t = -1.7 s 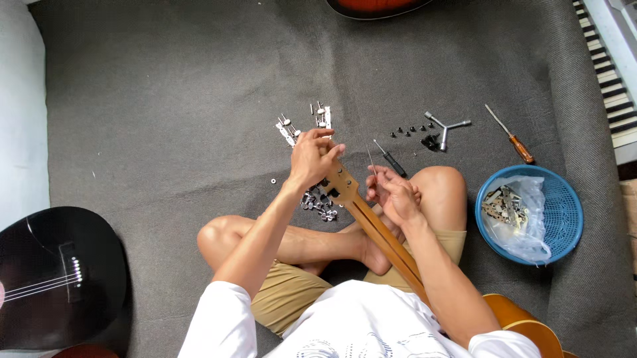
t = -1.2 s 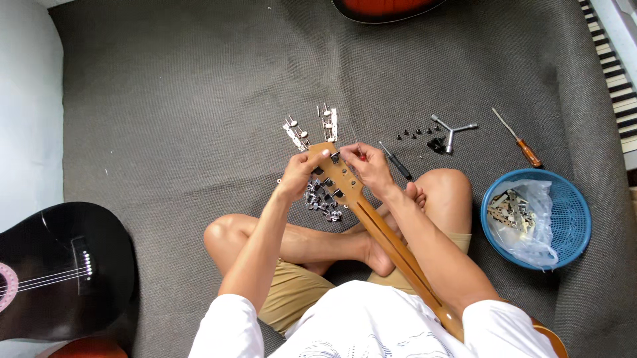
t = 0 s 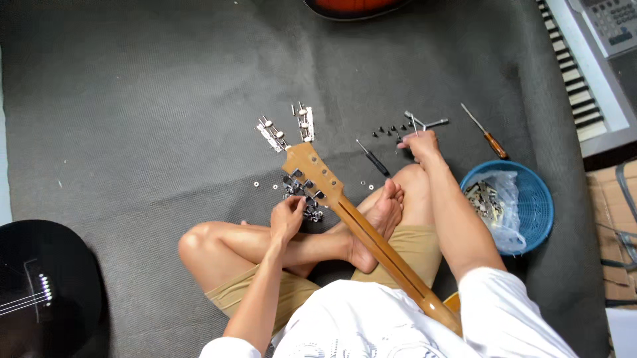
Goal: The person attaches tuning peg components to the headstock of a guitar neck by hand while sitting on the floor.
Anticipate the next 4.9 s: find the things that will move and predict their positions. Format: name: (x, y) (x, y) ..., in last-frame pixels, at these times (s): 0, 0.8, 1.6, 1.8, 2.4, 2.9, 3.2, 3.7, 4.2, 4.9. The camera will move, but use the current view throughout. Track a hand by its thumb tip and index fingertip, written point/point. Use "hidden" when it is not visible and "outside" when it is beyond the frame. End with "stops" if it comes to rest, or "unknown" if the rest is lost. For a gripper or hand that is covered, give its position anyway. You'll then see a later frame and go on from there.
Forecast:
light wooden acoustic guitar: (394, 265) (394, 265) (394, 265) (394, 265) (381, 265) (380, 267) (380, 271) (382, 273) (382, 270) (377, 267)
small red-handled screwdriver: (415, 129) (407, 142) (395, 172) (379, 192) (337, 215) (327, 217) (319, 223) (314, 226) (320, 220) (309, 222)
left hand: (304, 198)/(305, 199) (303, 211)/(305, 214) (302, 215)/(303, 211) (314, 221)/(305, 199) (322, 208)/(314, 197) (322, 206)/(312, 194) (321, 208)/(312, 197) (320, 210)/(317, 209) (322, 208)/(320, 210) (323, 209)/(314, 198)
right hand: (404, 140)/(402, 141) (405, 144)/(404, 144) (397, 177)/(397, 169) (382, 190)/(380, 183) (329, 211)/(338, 220) (319, 210)/(328, 214) (310, 220)/(328, 215) (308, 226)/(332, 219) (322, 221)/(336, 216) (312, 221)/(310, 213)

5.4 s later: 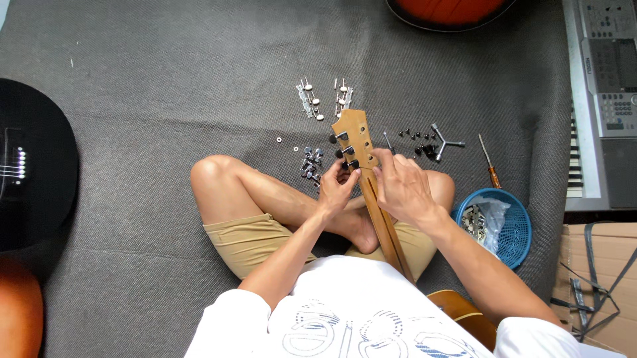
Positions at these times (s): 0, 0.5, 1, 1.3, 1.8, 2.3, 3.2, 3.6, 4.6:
left hand: (359, 171)/(350, 158) (358, 171)/(350, 160) (358, 171)/(350, 160) (358, 171)/(349, 159) (359, 175)/(333, 155) (366, 167)/(361, 165) (360, 172)/(354, 162) stops

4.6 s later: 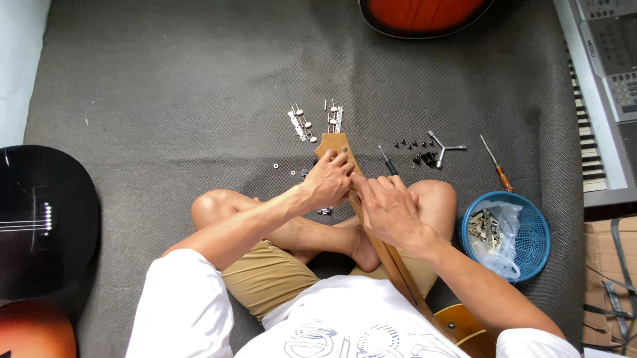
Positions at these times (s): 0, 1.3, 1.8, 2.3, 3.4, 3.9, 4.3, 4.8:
right hand: (360, 194)/(350, 176) (363, 189)/(356, 170) (363, 190)/(357, 172) (363, 194)/(356, 171) (360, 193)/(361, 167) stops

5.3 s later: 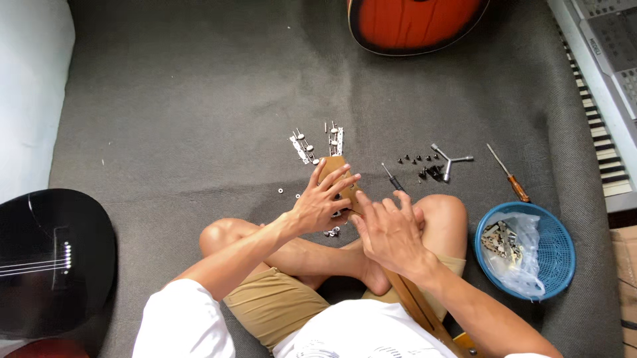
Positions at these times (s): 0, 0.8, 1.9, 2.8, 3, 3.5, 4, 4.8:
light wooden acoustic guitar: (400, 280) (401, 285) (392, 281) (387, 279) (383, 272) (388, 273) (391, 275) (397, 277)
small red-handled screwdriver: (357, 213) (358, 215) (351, 213) (354, 213) (354, 212) (360, 212) (372, 212) (378, 204)
black tuning peg: hidden hidden hidden hidden (337, 207) (341, 208) (341, 207) (348, 219)
left hand: (347, 213)/(348, 206) (348, 214)/(347, 207) (347, 212)/(346, 205) (340, 219)/(341, 212) (324, 217)/(317, 210) (338, 210)/(334, 209) (337, 209)/(336, 209) (342, 221)/(342, 219)
right hand: (355, 218)/(357, 192) (362, 219)/(355, 195) (355, 214)/(353, 191) (358, 215)/(349, 196) (361, 212)/(354, 193) (366, 216)/(360, 207) (359, 212)/(359, 207) (355, 225)/(355, 215)

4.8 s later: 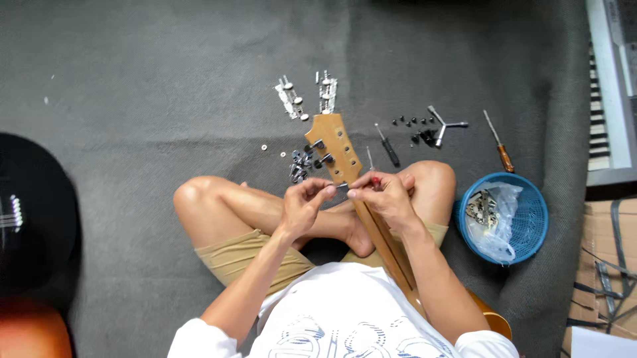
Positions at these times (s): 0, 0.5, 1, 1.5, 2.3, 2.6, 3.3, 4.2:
light wooden acoustic guitar: (388, 249) (393, 236) (393, 236) (393, 236) (393, 236) (393, 236) (383, 239) (377, 242)
small red-handled screwdriver: (375, 173) (373, 177) (424, 123) (419, 120) (449, 132) (455, 133) (371, 164) (348, 168)
black tuning peg: (341, 187) (352, 183) (406, 134) hidden hidden hidden hidden hidden
left hand: (334, 188)/(334, 185) (344, 187)/(343, 183) (346, 186)/(346, 180) (326, 188)/(328, 187) (343, 207)/(336, 211) (341, 204)/(338, 204) (333, 166)/(313, 139) (332, 165)/(312, 140)
right hand: (349, 194)/(350, 183) (358, 190)/(358, 179) (411, 139)/(414, 134) (420, 129)/(418, 129) (446, 137)/(444, 143) (456, 140)/(454, 142) (369, 161)/(368, 161) (350, 172)/(352, 175)

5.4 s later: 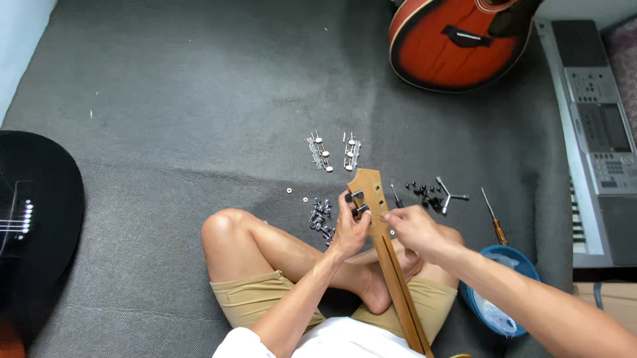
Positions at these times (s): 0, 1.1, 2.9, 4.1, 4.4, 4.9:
light wooden acoustic guitar: (398, 288) (382, 236) (381, 201) (409, 303) (411, 305) (416, 307)
left hand: (370, 210)/(358, 189) (376, 212)/(374, 210) stops
right hand: (387, 216)/(384, 227) (389, 211)/(393, 216) (393, 206)/(390, 194) (398, 217)/(397, 200) (396, 220)/(398, 199) (398, 216)/(401, 195)

